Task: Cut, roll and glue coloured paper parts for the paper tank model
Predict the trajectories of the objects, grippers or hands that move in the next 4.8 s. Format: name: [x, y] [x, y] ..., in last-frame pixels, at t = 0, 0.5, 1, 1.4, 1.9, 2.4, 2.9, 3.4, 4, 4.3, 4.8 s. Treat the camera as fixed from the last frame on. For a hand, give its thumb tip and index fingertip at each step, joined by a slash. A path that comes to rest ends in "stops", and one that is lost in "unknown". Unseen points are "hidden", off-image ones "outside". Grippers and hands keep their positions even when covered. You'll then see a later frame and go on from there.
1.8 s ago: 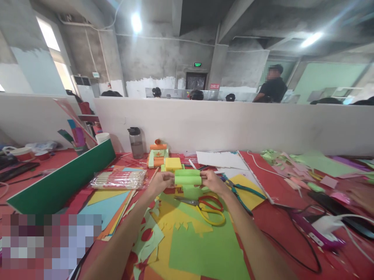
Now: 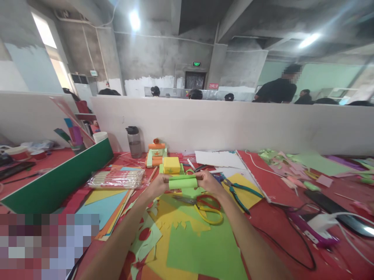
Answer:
left hand: [180, 188]/[182, 186] [179, 189]/[183, 185] [181, 193]/[185, 184] [182, 189]/[186, 180] [182, 190]/[185, 181] [180, 184]/[182, 180] [174, 178]/[174, 177] [174, 182]/[173, 171] [173, 182]/[173, 171] [171, 179]/[169, 170] [172, 176]/[169, 171]
right hand: [190, 182]/[184, 180] [189, 182]/[183, 181] [187, 184]/[181, 181] [188, 181]/[183, 178] [190, 183]/[189, 180] [191, 180]/[191, 179] [195, 176]/[198, 177] [193, 179]/[195, 172] [191, 178]/[194, 173] [192, 175]/[195, 173] [193, 173]/[194, 170]

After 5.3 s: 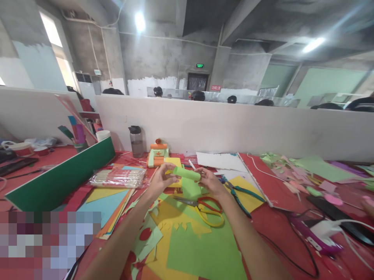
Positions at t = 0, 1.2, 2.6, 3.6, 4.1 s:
green paper tube: [187, 173] [185, 175] [173, 162] [201, 176] [200, 177]
left hand: [178, 178]/[174, 168] [182, 180]/[182, 175] [167, 163]/[167, 158] [171, 186]/[171, 185] [168, 199]/[171, 195]
right hand: [195, 179]/[195, 172] [188, 179]/[188, 167] [182, 163]/[183, 159] [192, 177]/[196, 179] [191, 177]/[196, 180]

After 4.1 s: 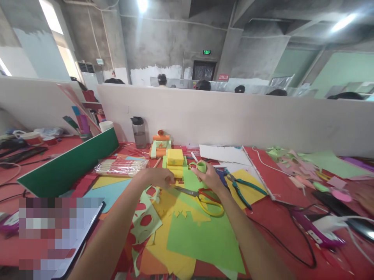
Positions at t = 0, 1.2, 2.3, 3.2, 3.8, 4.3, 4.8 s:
green paper tube: [202, 168] [196, 186] [196, 179] [200, 172] [202, 168] [198, 175] [199, 187]
yellow paper sheet with star cut-outs: [180, 202] [180, 202] [180, 198] [171, 178] [171, 168] [182, 202] [180, 209]
yellow-handled scissors: [202, 198] [207, 203] [212, 205] stops
left hand: [169, 188]/[172, 185] [168, 194]/[168, 190] [174, 183]/[175, 178] [165, 164]/[165, 164] [161, 161]/[160, 158] [168, 183]/[174, 179] [162, 192]/[162, 188]
right hand: [192, 168]/[197, 171] [198, 195]/[196, 189] [191, 185]/[191, 181] [193, 172]/[192, 172] [193, 169]/[195, 168] [192, 185]/[193, 176] [200, 202]/[194, 187]

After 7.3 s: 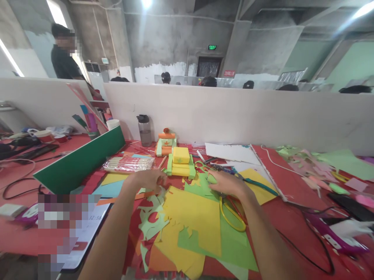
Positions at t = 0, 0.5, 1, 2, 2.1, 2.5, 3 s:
green paper tube: [212, 180] [192, 194] [193, 188] [196, 183] [197, 182] [207, 176] [207, 168]
yellow paper sheet with star cut-outs: [192, 212] [190, 215] [191, 211] [192, 204] [192, 203] [194, 199] [196, 207]
left hand: [161, 194]/[163, 185] [149, 195]/[152, 192] unknown
right hand: [211, 186]/[207, 176] [193, 213]/[187, 191] [195, 195]/[188, 187] [195, 188]/[191, 183] [196, 188]/[193, 184] [202, 182]/[200, 178] [200, 169]/[202, 172]

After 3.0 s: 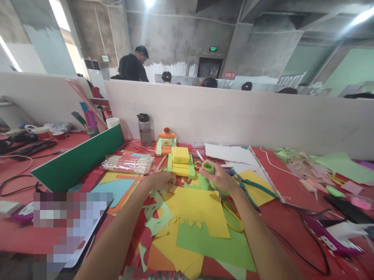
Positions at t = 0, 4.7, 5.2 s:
green paper tube: [207, 168] [183, 181] [183, 181]
right hand: [200, 170]/[202, 173] [180, 193]/[182, 190] [180, 193]/[182, 189]

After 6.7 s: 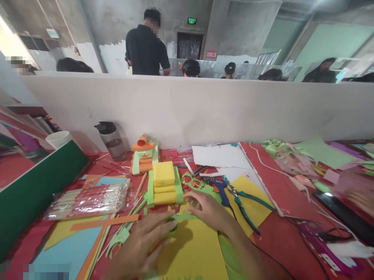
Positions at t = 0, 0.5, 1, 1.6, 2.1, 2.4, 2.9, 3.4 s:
thin light green stick: [139, 207] [139, 207] [139, 207] [139, 207] [139, 207] [139, 207] [135, 197] [127, 198]
left hand: [164, 239]/[176, 223] [176, 224]/[186, 217] unknown
right hand: [189, 209]/[183, 200] [192, 197]/[189, 201] [190, 198]/[188, 201] [189, 202]/[186, 204] stops

